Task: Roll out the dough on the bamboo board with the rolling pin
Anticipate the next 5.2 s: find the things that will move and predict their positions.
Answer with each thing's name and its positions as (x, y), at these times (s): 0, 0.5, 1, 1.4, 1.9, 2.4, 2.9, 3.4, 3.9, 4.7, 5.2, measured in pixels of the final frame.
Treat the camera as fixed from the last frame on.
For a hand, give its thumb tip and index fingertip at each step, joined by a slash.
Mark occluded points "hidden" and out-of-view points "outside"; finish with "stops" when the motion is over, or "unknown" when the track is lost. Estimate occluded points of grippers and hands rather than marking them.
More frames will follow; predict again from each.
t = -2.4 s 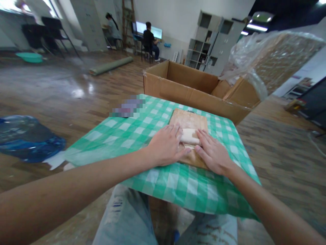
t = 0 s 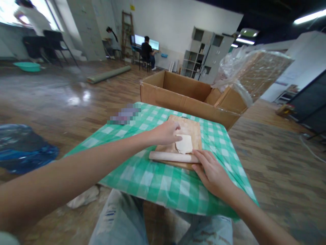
wooden rolling pin: (176, 157) (192, 161) (192, 144) (179, 151) (180, 143) (181, 141) (180, 141) (181, 135) (180, 133) (180, 138) (181, 133)
flat piece of dough: (184, 144) (184, 139) (179, 140) stops
left hand: (181, 138)/(180, 132) (185, 137)/(182, 135) (162, 140)/(164, 142) (174, 143)/(175, 137) (180, 134)/(177, 126) (179, 131)/(177, 129) (179, 136)/(179, 130) (177, 129)/(175, 129) (177, 124)/(176, 123) (178, 133)/(178, 130) (179, 123)/(176, 124)
right hand: (195, 167)/(191, 154) (210, 169)/(209, 166) (207, 157)/(207, 155) (188, 157)/(188, 153) (185, 140)/(184, 135) (188, 133)/(185, 132) (184, 136)/(186, 130) (187, 125)/(186, 124) (188, 125)/(186, 124) (184, 134)/(186, 127) (186, 126)/(183, 124)

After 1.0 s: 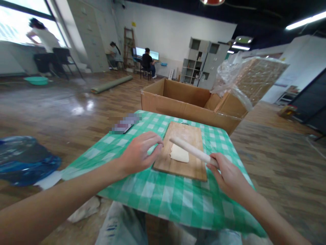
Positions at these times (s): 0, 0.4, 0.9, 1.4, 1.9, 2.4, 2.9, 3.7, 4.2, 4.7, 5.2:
wooden rolling pin: (194, 151) (181, 159) (182, 150) (183, 147) (182, 148) (182, 142) (182, 140) (182, 144) (182, 139) (181, 140) (180, 151)
left hand: (164, 149)/(166, 150) (176, 150)/(177, 144) (182, 141)/(178, 132) (180, 138)/(178, 135) (181, 143)/(181, 137) (178, 135)/(177, 136) (178, 131)/(178, 130) (180, 140)/(179, 136) (180, 130)/(178, 130) (179, 132)/(177, 129) (178, 151)/(176, 140)
right hand: (210, 164)/(209, 162) (190, 165)/(190, 161) (187, 147)/(185, 141) (189, 139)/(187, 138) (186, 143)/(187, 136) (188, 132)/(187, 130) (189, 131)/(187, 130) (185, 141)/(188, 134) (187, 133)/(185, 130) unknown

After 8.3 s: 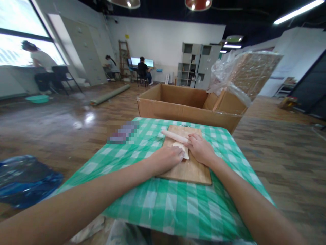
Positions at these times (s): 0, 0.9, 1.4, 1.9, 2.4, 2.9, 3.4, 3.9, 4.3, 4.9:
wooden rolling pin: (181, 140) (185, 152) (184, 162) (185, 166) (185, 164) (187, 153) (189, 147) (187, 156) (188, 149) (188, 147)
flat piece of dough: (181, 150) (185, 157) stops
left hand: (181, 157)/(182, 159) (177, 144)/(177, 138) (178, 168)/(179, 150) (175, 190)/(179, 156) (177, 185)/(179, 154) (183, 150)/(183, 145) (184, 144)/(184, 137) (183, 154)/(180, 141) (183, 140)/(182, 136) (184, 140)/(183, 137)
right hand: (188, 143)/(188, 140) (188, 155)/(191, 155) (190, 177)/(191, 154) (185, 199)/(190, 161) (186, 195)/(189, 158) (190, 155)/(191, 144) (193, 144)/(190, 143) (191, 160)/(194, 147) (192, 146)/(191, 143) (192, 146)/(191, 141)

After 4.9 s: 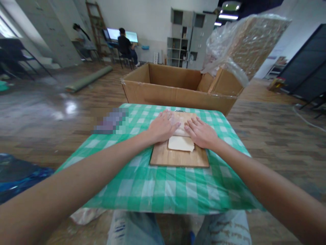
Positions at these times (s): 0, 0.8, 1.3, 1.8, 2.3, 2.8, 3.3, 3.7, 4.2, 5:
wooden rolling pin: (182, 133) (184, 136) (183, 130) (184, 143) (186, 147) (187, 151) (187, 156) (194, 165) (221, 125) (179, 142)
flat piece of dough: (181, 142) (181, 142) (181, 142) (181, 142) (181, 142) (181, 142) (181, 142) (182, 143) (185, 130) (180, 142)
left hand: (178, 125)/(177, 122) (182, 132)/(177, 123) (178, 124)/(177, 123) (179, 154)/(176, 135) (178, 172)/(176, 142) (175, 187)/(176, 151) (172, 151)/(175, 144) (182, 153)/(180, 135) (179, 132)/(179, 133) (169, 129)/(170, 130)
right hand: (187, 131)/(186, 126) (189, 133)/(186, 126) (188, 126)/(184, 121) (186, 161)/(190, 137) (188, 176)/(191, 145) (190, 187)/(192, 152) (198, 170)/(195, 154) (219, 174)/(215, 168) (232, 147)/(229, 145) (194, 147)/(193, 143)

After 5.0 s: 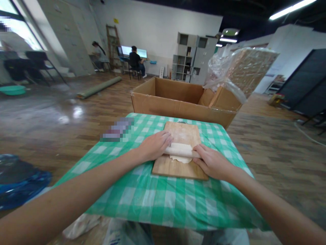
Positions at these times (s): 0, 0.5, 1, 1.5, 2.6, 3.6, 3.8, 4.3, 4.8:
wooden rolling pin: (181, 152) (179, 144) (179, 148) (180, 157) (179, 144) (183, 140) (184, 141) (181, 151) (181, 140)
left hand: (172, 140)/(173, 141) (172, 134)/(170, 136) (172, 139)/(171, 135) (172, 154)/(168, 140) (175, 131)/(174, 126) (180, 131)/(180, 131) (180, 130)/(178, 130) (177, 149)/(175, 139) (178, 133)/(176, 133)
right hand: (195, 158)/(194, 154) (189, 141)/(185, 140) (190, 149)/(190, 141) (186, 174)/(191, 149) (189, 143)/(185, 138) (194, 136)/(190, 132) (193, 139)/(190, 134) (187, 161)/(192, 145) (189, 138)/(188, 137)

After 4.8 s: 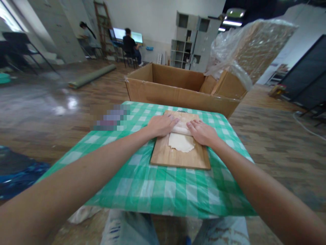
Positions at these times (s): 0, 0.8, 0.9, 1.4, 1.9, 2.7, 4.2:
wooden rolling pin: (181, 130) (177, 134) (177, 132) (177, 133) (176, 136) (176, 132) (178, 129)
left hand: (177, 122)/(175, 123) (172, 129)/(169, 127) (171, 125)/(168, 125) (172, 128)/(169, 125) (173, 136)/(168, 126) (172, 132)/(168, 125) (174, 121)/(173, 121)
right hand: (189, 128)/(188, 127) (184, 129)/(184, 126) (183, 126)/(183, 124) (184, 130)/(183, 125) (183, 139)/(186, 127) (184, 133)/(184, 126) (185, 124)/(183, 124)

